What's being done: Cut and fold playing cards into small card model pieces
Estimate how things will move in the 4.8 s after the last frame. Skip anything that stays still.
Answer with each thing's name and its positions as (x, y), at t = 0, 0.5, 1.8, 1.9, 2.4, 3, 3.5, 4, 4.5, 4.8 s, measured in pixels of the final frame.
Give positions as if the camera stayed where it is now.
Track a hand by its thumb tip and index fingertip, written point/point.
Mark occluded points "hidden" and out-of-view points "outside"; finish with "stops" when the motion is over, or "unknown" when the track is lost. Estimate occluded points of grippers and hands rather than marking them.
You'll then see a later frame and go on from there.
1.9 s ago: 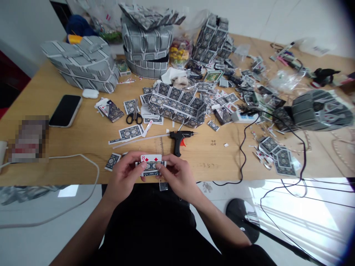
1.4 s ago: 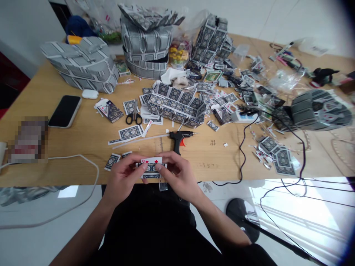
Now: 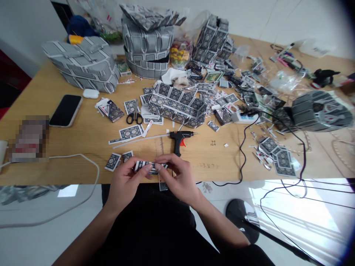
folded eight of diamonds playing card: (151, 168) (149, 169) (154, 175) (154, 175) (155, 174) (154, 177) (154, 177) (154, 177) (151, 177) (149, 178)
left hand: (151, 165)/(148, 166) (150, 163)/(149, 167) (153, 176)/(147, 186) (154, 177)/(147, 186) (153, 175)/(149, 183) (147, 166)/(144, 177) (151, 166)/(146, 177) (152, 168)/(150, 175) (149, 164)/(145, 173) (148, 166)/(144, 173)
right hand: (157, 167)/(155, 164) (153, 167)/(155, 167) (154, 171)/(158, 177) (155, 171)/(159, 178) (155, 174)/(163, 182) (153, 176)/(165, 187) (154, 173)/(169, 186) (156, 172)/(169, 186) (160, 175)/(163, 194) (154, 179)/(162, 195)

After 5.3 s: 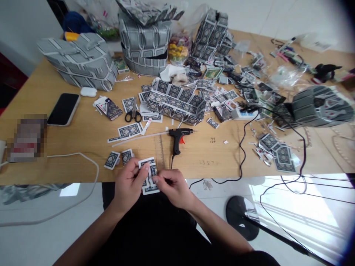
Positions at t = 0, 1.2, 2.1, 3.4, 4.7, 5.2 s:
folded eight of diamonds playing card: (149, 176) (151, 183) (158, 164) (163, 157) (164, 158) (159, 161)
trimmed red queen playing card: (149, 176) (151, 183) (156, 163) (141, 162) (143, 165) (144, 166)
left hand: (148, 165)/(144, 172) (150, 170)/(146, 179) (147, 164)/(145, 176) (135, 167)/(134, 167) (138, 169)/(140, 169) (139, 169)/(141, 170)
right hand: (148, 182)/(167, 190) (150, 173)/(158, 190) (158, 162)/(159, 162) (165, 152)/(163, 149) (162, 154)/(159, 149) (158, 157)/(156, 152)

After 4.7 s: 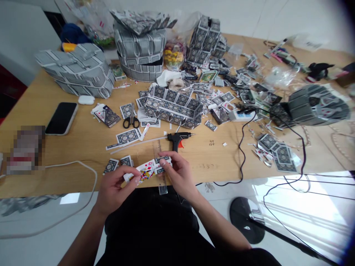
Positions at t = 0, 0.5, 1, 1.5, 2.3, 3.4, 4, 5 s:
folded eight of diamonds playing card: (162, 165) (158, 167) (153, 171) (155, 171) (156, 171) (156, 175) (157, 174) (159, 197)
trimmed red queen playing card: (141, 172) (143, 173) (147, 173) (153, 172) (154, 172) (156, 175) (157, 174) (159, 197)
left hand: (137, 176)/(138, 176) (138, 177)/(139, 178) (144, 171)/(141, 168) (143, 170)/(149, 164) (153, 185)/(146, 164) (140, 176)/(149, 176) (149, 172)/(146, 181) (154, 184)/(144, 196)
right hand: (160, 160)/(158, 155) (156, 163)/(154, 159) (149, 169)/(155, 163) (149, 172)/(158, 172) (152, 167)/(161, 171) (154, 171)/(162, 172) (151, 173)/(162, 175) (151, 189)/(161, 192)

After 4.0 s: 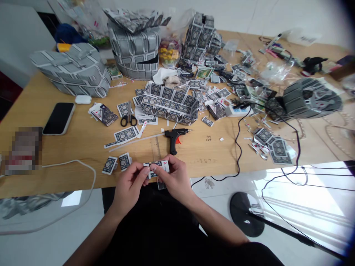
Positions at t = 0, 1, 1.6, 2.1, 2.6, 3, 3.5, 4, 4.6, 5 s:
folded eight of diamonds playing card: (155, 169) (158, 191) (152, 189) (147, 172) (144, 167) (147, 165) (148, 172) stops
trimmed red queen playing card: (155, 169) (158, 191) (152, 189) (147, 173) (144, 168) (147, 167) (149, 174) (150, 176) hidden hidden
left hand: (148, 168)/(145, 176) (152, 179)/(143, 191) (147, 174)/(137, 190) (141, 165)/(139, 159) (140, 166)/(138, 164) (139, 173)/(142, 171) (141, 181)/(145, 180) (149, 188)/(149, 179) (151, 183)/(151, 183) (151, 183)/(153, 184)
right hand: (149, 168)/(160, 170) (149, 182)/(159, 186) (148, 171)/(161, 183) (148, 168)/(152, 167) (148, 182)/(148, 173) (149, 184)/(149, 173) (153, 165)/(150, 159) (149, 175)/(149, 167) (146, 175)/(148, 165) (147, 173)/(148, 166)

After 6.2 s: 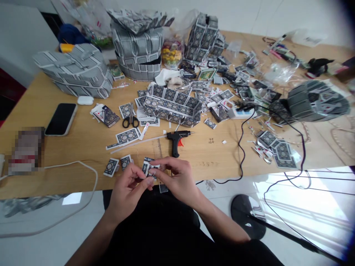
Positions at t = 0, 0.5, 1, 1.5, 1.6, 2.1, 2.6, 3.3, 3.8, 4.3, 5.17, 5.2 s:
folded eight of diamonds playing card: (150, 170) (148, 167) (146, 173) (145, 176) (145, 176) (145, 172) (149, 169) (151, 175) (153, 180) (155, 186) (153, 189) (153, 189)
left hand: (151, 177)/(143, 181) (148, 172)/(136, 174) (145, 179)/(140, 175) (140, 179)/(141, 177) (142, 180)/(140, 179) (144, 178)/(141, 181) (145, 170)/(145, 184) (147, 178)/(146, 187) (147, 182)/(146, 193) (145, 186)/(146, 198) (145, 182)/(138, 200) (144, 182)/(138, 200)
right hand: (148, 173)/(149, 165) (152, 177)/(148, 164) (154, 179)/(151, 174) (154, 182)/(148, 180) (153, 182)/(149, 178) (151, 183)/(149, 170) (152, 174)/(152, 166) (151, 179)/(154, 173) (149, 178)/(152, 186) (146, 190)/(156, 193) (145, 191)/(156, 198) (145, 191)/(155, 199)

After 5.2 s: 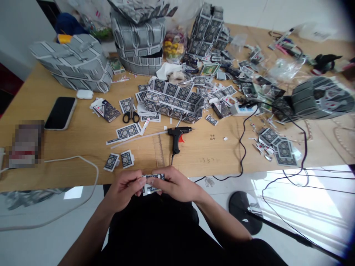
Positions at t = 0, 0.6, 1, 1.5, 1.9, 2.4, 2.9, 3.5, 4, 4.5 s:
left hand: (145, 177)/(139, 194) (146, 174)/(140, 189) (143, 175)/(139, 190) (145, 174)/(139, 190) (145, 177)/(137, 191) (145, 178)/(140, 191) (147, 179)/(139, 191) (149, 184)/(139, 189) (151, 188)/(144, 201) (147, 174)/(141, 199)
right hand: (146, 186)/(156, 193) (141, 187)/(147, 191) (144, 186)/(154, 188) (145, 172)/(153, 187) (143, 175)/(154, 187) (144, 174)/(151, 186) (145, 174)/(152, 186) (144, 175)/(158, 183) (147, 182)/(155, 197) (144, 180)/(164, 191)

